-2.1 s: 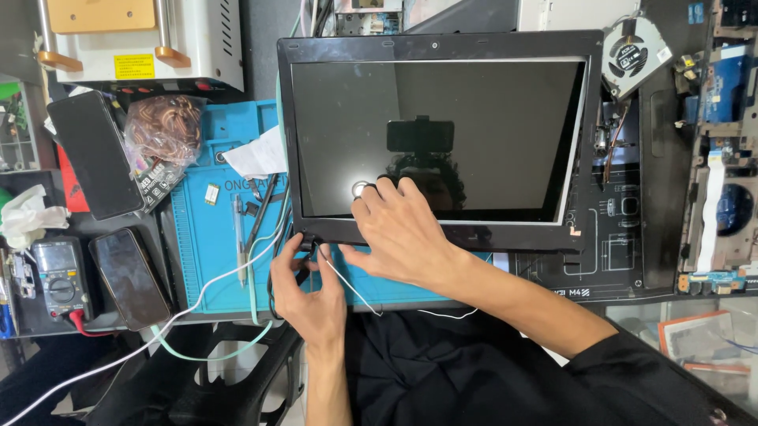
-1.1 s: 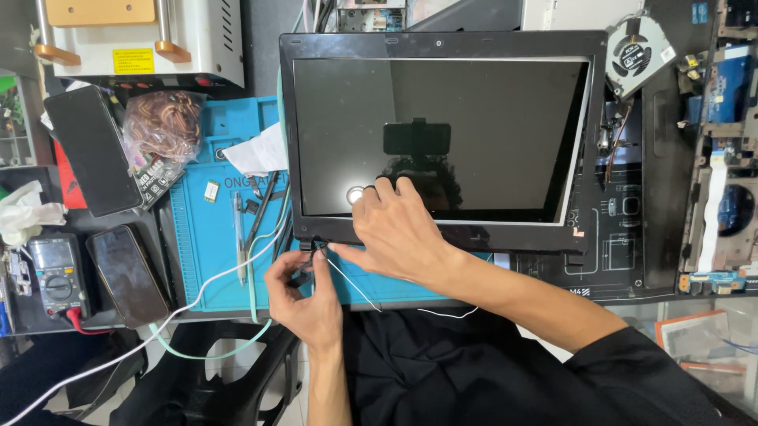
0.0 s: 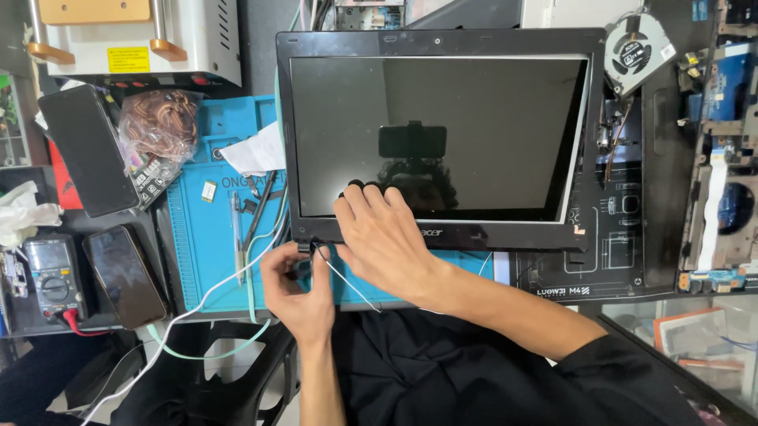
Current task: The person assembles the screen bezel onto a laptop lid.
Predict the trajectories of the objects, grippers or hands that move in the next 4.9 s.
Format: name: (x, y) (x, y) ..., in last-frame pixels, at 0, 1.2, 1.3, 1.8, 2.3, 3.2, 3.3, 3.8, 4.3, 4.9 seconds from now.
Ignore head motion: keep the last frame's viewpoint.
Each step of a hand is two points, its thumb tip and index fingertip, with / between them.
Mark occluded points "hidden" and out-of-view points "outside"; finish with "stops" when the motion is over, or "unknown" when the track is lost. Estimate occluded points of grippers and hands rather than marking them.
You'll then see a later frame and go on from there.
left hand: (321, 250)/(297, 245) (322, 256)/(295, 249) (322, 258)/(292, 256) (324, 258)/(299, 263) (324, 263)/(312, 277) (321, 253)/(312, 248) (321, 252)/(316, 248) (317, 251)/(311, 252) stops
right hand: (348, 246)/(350, 217) (334, 246)/(354, 217) (338, 247)/(353, 218) (333, 247)/(355, 221) (333, 245)/(357, 223) (330, 244)/(358, 219) (331, 244)/(358, 219) (333, 247)/(355, 221) (334, 248)/(355, 220) (326, 244)/(357, 219)

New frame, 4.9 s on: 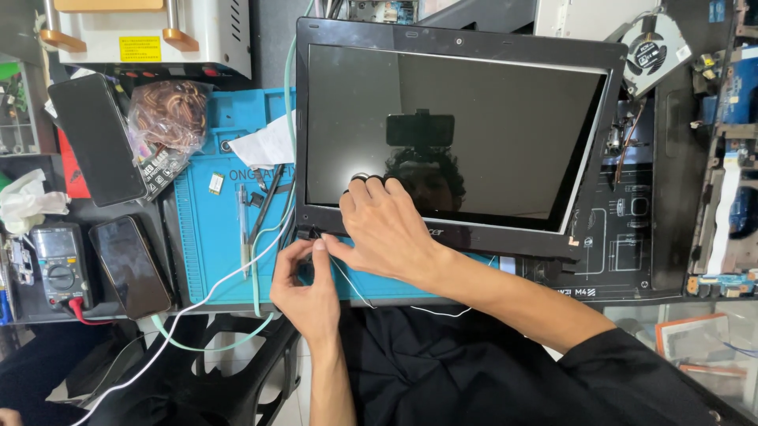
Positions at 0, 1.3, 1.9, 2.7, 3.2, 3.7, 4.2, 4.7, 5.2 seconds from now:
black display cable with connector: (306, 267) (287, 256) (287, 248) (294, 255) (303, 264) (310, 256) (302, 252) stops
left hand: (319, 243)/(313, 244) (303, 235)/(288, 231) (304, 223)/(295, 221) (306, 235)/(296, 231) (317, 239)/(309, 236) (328, 239)/(304, 231) (314, 230)/(298, 230) (311, 229)/(306, 231) (314, 228)/(299, 231)
right hand: (331, 239)/(362, 214) (343, 245)/(330, 199) (333, 239)/(313, 202) (332, 226)/(322, 204) (327, 226)/(324, 206) (328, 232)/(324, 208) (331, 230)/(318, 204) stops

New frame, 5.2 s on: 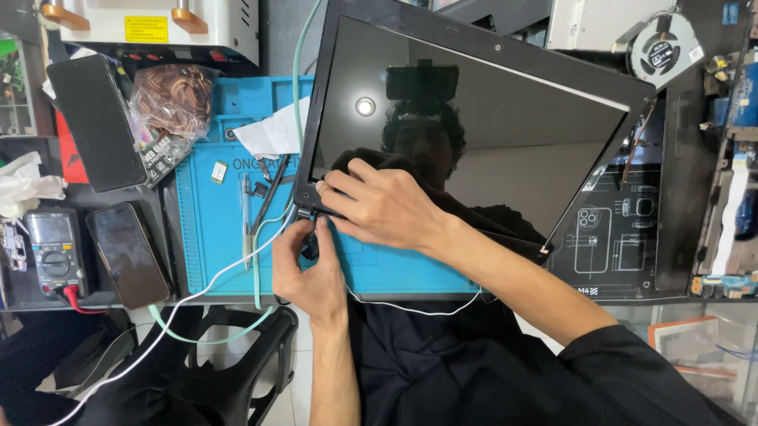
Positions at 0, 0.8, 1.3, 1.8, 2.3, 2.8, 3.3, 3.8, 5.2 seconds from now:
black Acer screen bezel: (462, 135) (461, 135) (463, 136) (465, 142) (503, 126) (511, 112) stops
laptop lid with LCD panel: (461, 133) (460, 132) (462, 134) (465, 140) (504, 123) (511, 109) stops
black display cable with connector: (310, 246) (294, 239) (296, 238) (293, 239) (331, 240) (332, 241) (337, 246) (354, 246) (370, 231)
thin white antenna wire: (370, 302) (369, 301) (366, 303) (380, 303) (397, 306) (404, 305) (409, 305) (412, 303) (405, 301)
left hand: (322, 220)/(307, 223) (316, 211)/(298, 219) (318, 214)/(300, 209) (312, 217)/(303, 215) (343, 217)/(333, 212) (346, 214)/(338, 208) (347, 214)/(336, 211) (359, 219)/(352, 215) (356, 216)/(358, 220)
right hand: (338, 216)/(327, 190) (337, 226)/(324, 193) (347, 223)/(324, 192) (356, 216)/(330, 187) (397, 210)/(364, 184) (398, 204)/(366, 189) (397, 203)/(367, 186) (393, 204)/(367, 181) (390, 210)/(367, 182)

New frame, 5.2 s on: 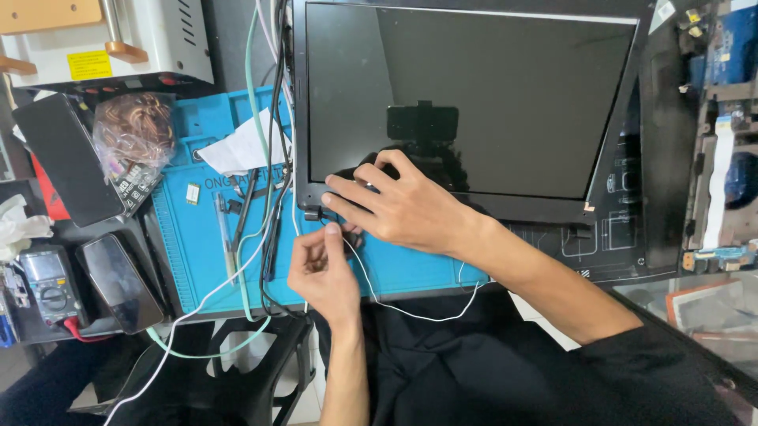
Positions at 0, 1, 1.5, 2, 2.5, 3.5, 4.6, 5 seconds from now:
black display cable with connector: (348, 240) (344, 247) (336, 246) (334, 247) (334, 247) (333, 244) (327, 237) (323, 232)
thin white antenna wire: (391, 306) (391, 312) (385, 305) (385, 305) (385, 305) (382, 305) (373, 308) (368, 313)
left hand: (332, 227)/(335, 231) (338, 224)/(344, 232) (297, 212)/(320, 219) (306, 211)/(324, 225) (306, 211)/(323, 222) (311, 207)/(329, 214) (333, 218)/(330, 220) (327, 218)/(310, 217)
right hand: (361, 219)/(332, 195) (360, 216)/(332, 196) (362, 215)/(331, 194) (361, 212)/(331, 191) (362, 213)/(334, 194) (350, 213)/(337, 173) (346, 216)/(326, 175) (367, 213)/(329, 174)

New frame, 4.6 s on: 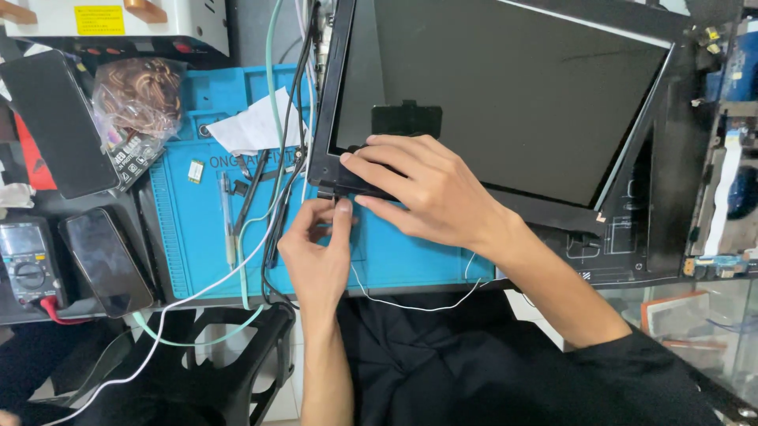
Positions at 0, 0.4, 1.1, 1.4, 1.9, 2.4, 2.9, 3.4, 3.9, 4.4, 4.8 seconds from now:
black Acer screen bezel: (493, 97) (490, 96) (500, 94) (500, 95) (511, 81) (509, 88) (501, 90) (504, 87) (503, 88) (503, 87) (506, 81)
laptop lid with LCD panel: (489, 97) (487, 96) (497, 94) (494, 96) (503, 84) (499, 89) stops
black display cable with connector: (339, 225) (337, 219) (352, 217) (352, 217) (359, 197) (355, 200) (344, 204) (350, 207) (360, 201) (361, 201) (375, 201)
left hand: (346, 206)/(343, 208) (343, 205)/(326, 203) (328, 205)/(313, 190) (332, 185)/(311, 159) (356, 207)/(341, 199) (351, 191)/(344, 184) (337, 175)/(321, 173) (335, 161)/(318, 149) (340, 154)/(323, 135) (336, 150)/(318, 131) (348, 146)/(329, 134)
right hand: (365, 204)/(350, 159) (387, 202)/(354, 158) (391, 206)/(379, 163) (403, 209)/(369, 153) (399, 196)/(382, 135) (400, 193)/(385, 133) (410, 193)/(385, 133) (430, 192)/(403, 129) (443, 199)/(422, 126) (454, 202)/(429, 137) (447, 202)/(444, 155)

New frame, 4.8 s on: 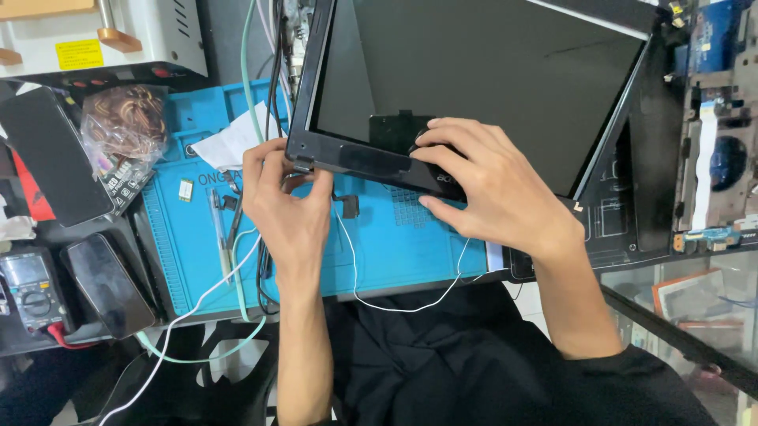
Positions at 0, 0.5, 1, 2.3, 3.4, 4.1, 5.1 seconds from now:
black display cable with connector: (347, 205) (347, 205) (347, 205) (347, 205) (344, 194) (337, 199) (333, 195)
left hand: (325, 157)/(305, 147) (325, 155)/(291, 140) (324, 170)/(292, 136) (388, 233)/(383, 233) (374, 200)/(393, 184) (427, 205)/(440, 191) (421, 205)/(432, 195)
right hand: (426, 203)/(418, 158) (406, 241)/(399, 219) (462, 205)/(442, 191) (453, 196)/(441, 188) (470, 188)/(467, 176) (470, 195)/(465, 186) (466, 197)/(465, 189)

